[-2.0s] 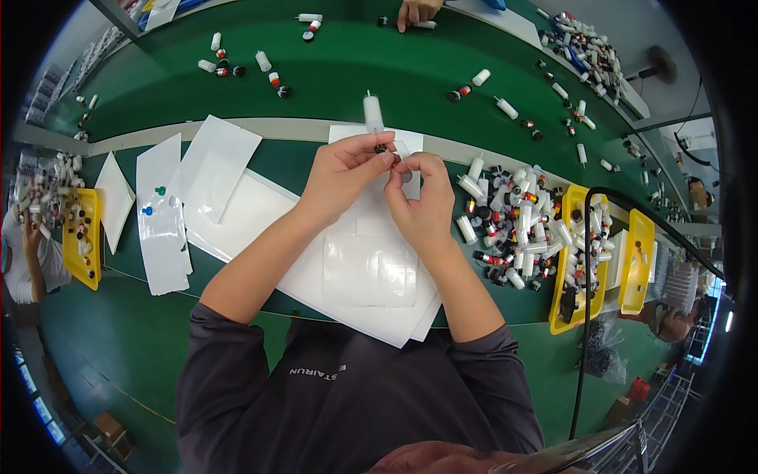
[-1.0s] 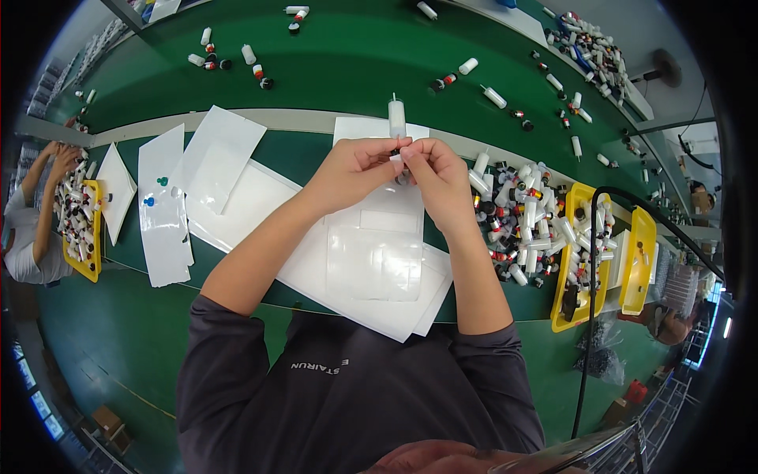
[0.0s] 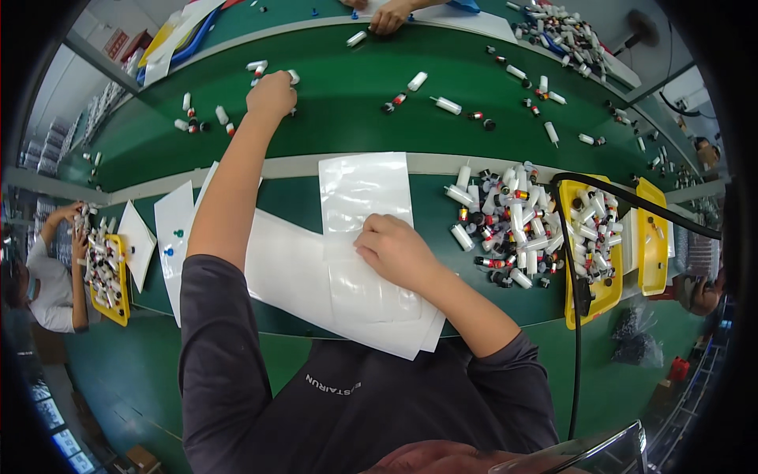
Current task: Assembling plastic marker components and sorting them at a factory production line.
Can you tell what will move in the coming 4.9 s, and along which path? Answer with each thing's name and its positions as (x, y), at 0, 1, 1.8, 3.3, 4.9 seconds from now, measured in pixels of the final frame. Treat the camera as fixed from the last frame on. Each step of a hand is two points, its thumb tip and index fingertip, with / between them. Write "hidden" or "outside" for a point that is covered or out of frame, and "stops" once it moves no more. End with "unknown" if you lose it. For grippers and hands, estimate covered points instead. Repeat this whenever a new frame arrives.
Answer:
white marker assembly with red band and black cap: (291, 85) (180, 135) stops
white marker assembly with red band and black cap: (406, 91) (356, 172) (368, 163) (370, 170) (241, 117)
white marker assembly with red band and black cap: (459, 111) (459, 111) (459, 111) (459, 111) (386, 167)
small white sticker label: hidden (401, 154) (409, 156) (392, 186) hidden
left hand: (297, 89)/(293, 80) (340, 162)/(367, 151) (383, 187)/(389, 164) (386, 192)/(395, 170) (348, 133)/(371, 139)
right hand: (364, 252)/(363, 246) (378, 209)/(403, 167) (397, 197)/(411, 167) (400, 193)/(404, 180) (413, 205)/(430, 185)

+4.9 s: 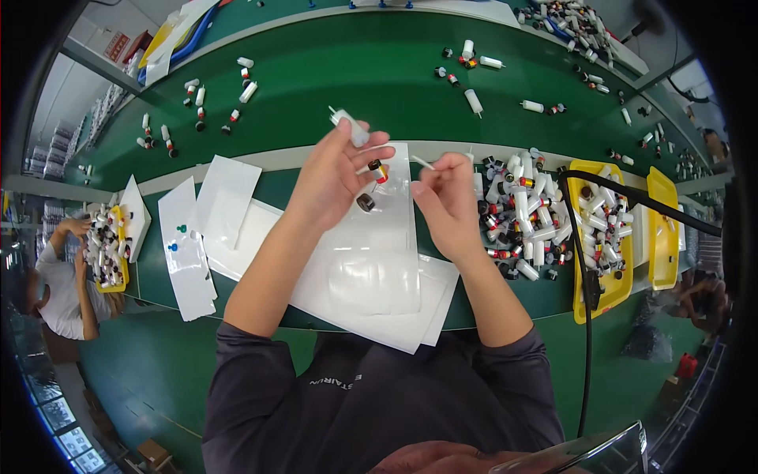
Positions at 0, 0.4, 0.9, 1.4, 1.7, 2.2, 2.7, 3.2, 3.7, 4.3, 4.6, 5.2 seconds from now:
white marker assembly with red band and black cap: (361, 147) (360, 166) (358, 171) (348, 174) (347, 177) (342, 180) (354, 190) (356, 194) (360, 182) (305, 99) (282, 104) (214, 128)
white marker assembly with red band and black cap: (467, 94) (467, 94) (467, 94) (467, 94) (467, 94) (467, 94) (467, 94) (467, 94) (467, 94) (467, 94) (467, 94) (331, 129)
small white sticker label: (422, 162) (405, 142) (411, 142) (410, 148) (405, 154) (400, 154) (401, 183) (401, 187) (398, 175) hidden hidden hidden
left hand: (338, 121)/(362, 127) (348, 146)/(384, 141) (383, 171)/(388, 154) (383, 175)/(389, 153) (391, 180)/(393, 157) (391, 181)/(395, 159) (399, 198)/(405, 169) (401, 199)/(408, 171) (393, 183)/(398, 160) (297, 106)/(297, 91) (291, 94)/(301, 71) (344, 123)/(352, 113)
right hand: (408, 192)/(425, 171) (380, 195)/(407, 154) (392, 188)/(410, 154) (402, 183)/(413, 158) (400, 186)/(406, 166) (403, 190)/(399, 166) (412, 181)/(414, 177) (409, 182)/(410, 177) (405, 182)/(406, 173) (380, 244)/(376, 230) (379, 245)/(376, 236) (382, 247)/(379, 241)

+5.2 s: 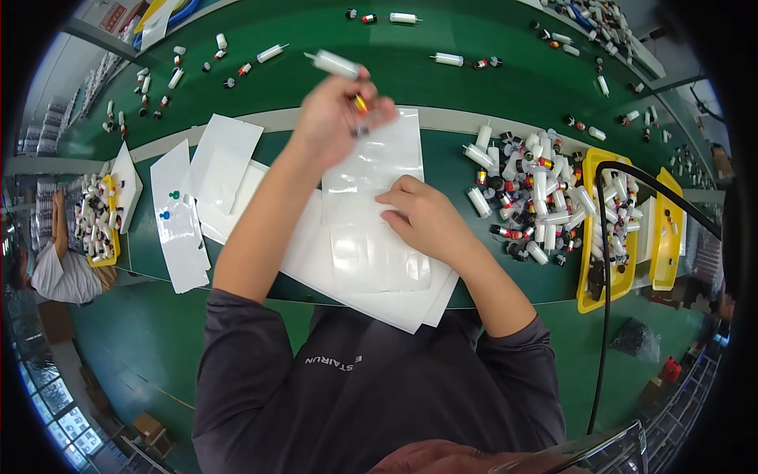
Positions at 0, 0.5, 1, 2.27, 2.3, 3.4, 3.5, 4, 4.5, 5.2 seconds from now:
white marker assembly with red band and black cap: (349, 81) (359, 127) (399, 121) (381, 109) (380, 109) (398, 117) (398, 116) (388, 110) (264, 57) (257, 75)
white marker assembly with red band and black cap: (462, 60) (462, 60) (462, 60) (462, 60) (462, 60) (462, 60) (462, 60) (462, 60) (462, 60) (404, 100)
small white sticker label: hidden (396, 208) (449, 102) (432, 121) (432, 121) (414, 150) (415, 150) (406, 138) hidden hidden
left hand: (357, 80)/(366, 70) (376, 126)/(399, 119) (394, 139)/(416, 119) (405, 144)/(412, 123) (405, 144)/(412, 123) (417, 162)/(422, 134) (418, 162)/(423, 135) (403, 147)/(409, 128) (272, 71)/(273, 59) (381, 88)/(389, 93)
right hand: (390, 217)/(387, 210) (410, 204)/(408, 200) (412, 157)/(444, 112) (421, 159)/(438, 131) (421, 160)/(438, 132) (426, 149)/(425, 145) (426, 148)/(426, 145) (418, 157)/(414, 133) (404, 218)/(400, 207) (435, 189)/(434, 185)

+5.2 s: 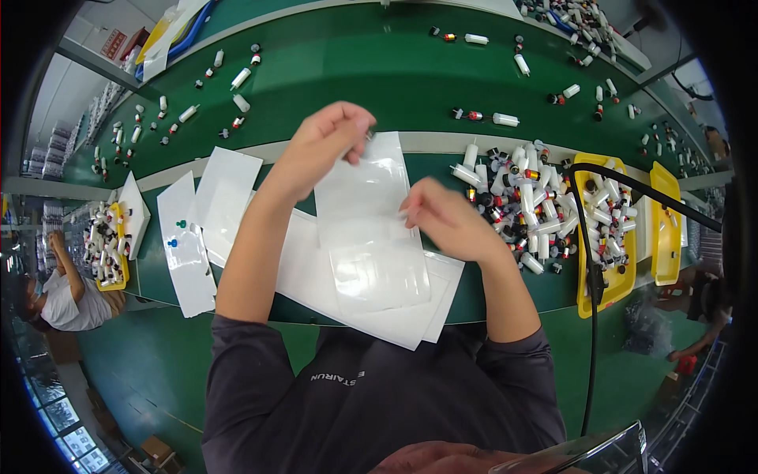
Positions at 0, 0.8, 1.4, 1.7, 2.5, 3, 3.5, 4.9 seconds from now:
white marker assembly with red band and black cap: (365, 134) (382, 155) (396, 148) (408, 150) (417, 145) (431, 154) (438, 153) (297, 83)
white marker assembly with red band and black cap: (493, 117) (493, 117) (493, 117) (493, 117) (493, 117) (493, 117) (493, 117) (427, 112)
small white sticker label: (403, 214) (432, 145) (441, 148) (441, 166) (451, 170) (435, 175) (440, 169) hidden
left hand: (358, 117)/(368, 120) (385, 149)/(405, 150) (413, 173)/(422, 157) (417, 176)/(426, 151) (423, 173)/(430, 144) (433, 185)/(441, 155) (433, 176)/(445, 151) (415, 110)/(408, 93)
right hand: (420, 210)/(419, 206) (410, 191)/(447, 137) (424, 185)/(459, 139) (431, 187)/(460, 149) (453, 179)/(476, 152) (439, 178)/(455, 161) (446, 175)/(459, 163) (434, 232)/(433, 223)

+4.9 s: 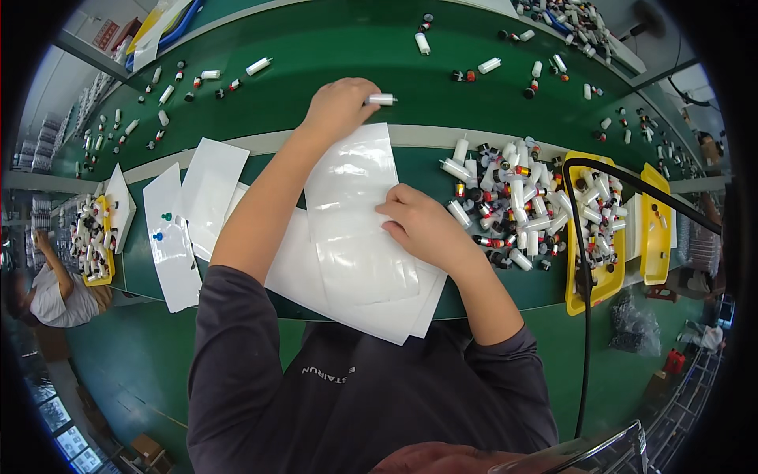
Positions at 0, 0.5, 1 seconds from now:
white marker assembly with red band and black cap: (373, 100) (365, 152) (364, 149)
small white sticker label: hidden (388, 212) (408, 129)
left hand: (376, 101)/(370, 85) (365, 137)/(382, 141) (364, 144)/(394, 131)
right hand: (390, 225)/(389, 216) (402, 215)/(403, 209) (384, 184)/(408, 142)

